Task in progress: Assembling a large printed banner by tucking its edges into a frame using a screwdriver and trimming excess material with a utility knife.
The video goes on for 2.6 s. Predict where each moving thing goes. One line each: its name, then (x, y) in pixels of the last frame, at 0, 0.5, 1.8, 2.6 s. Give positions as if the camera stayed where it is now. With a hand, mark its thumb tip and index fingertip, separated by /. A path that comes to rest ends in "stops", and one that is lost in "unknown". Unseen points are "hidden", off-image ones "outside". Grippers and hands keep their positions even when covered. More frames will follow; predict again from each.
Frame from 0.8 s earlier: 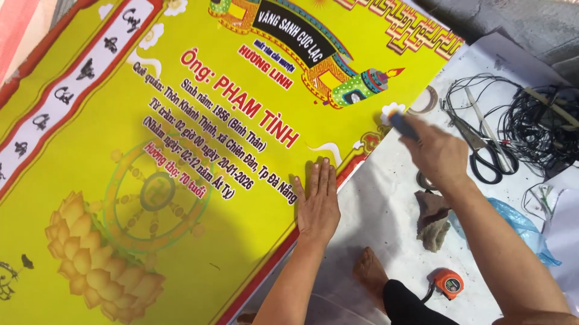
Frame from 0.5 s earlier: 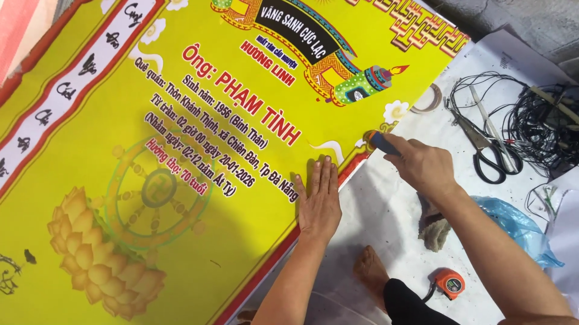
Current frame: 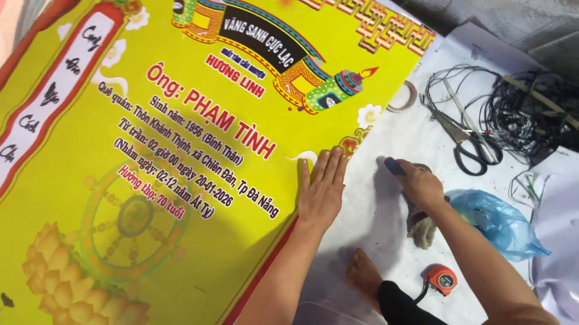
blue and orange screwdriver: (395, 168) (375, 195) (377, 179) (383, 122)
left hand: (341, 183)/(345, 157) (329, 181)/(343, 155) (333, 182)/(342, 154) (337, 182)/(339, 152)
right hand: (400, 179)/(399, 162) (374, 158)/(354, 141) (388, 189)/(383, 172) (386, 139)/(381, 108)

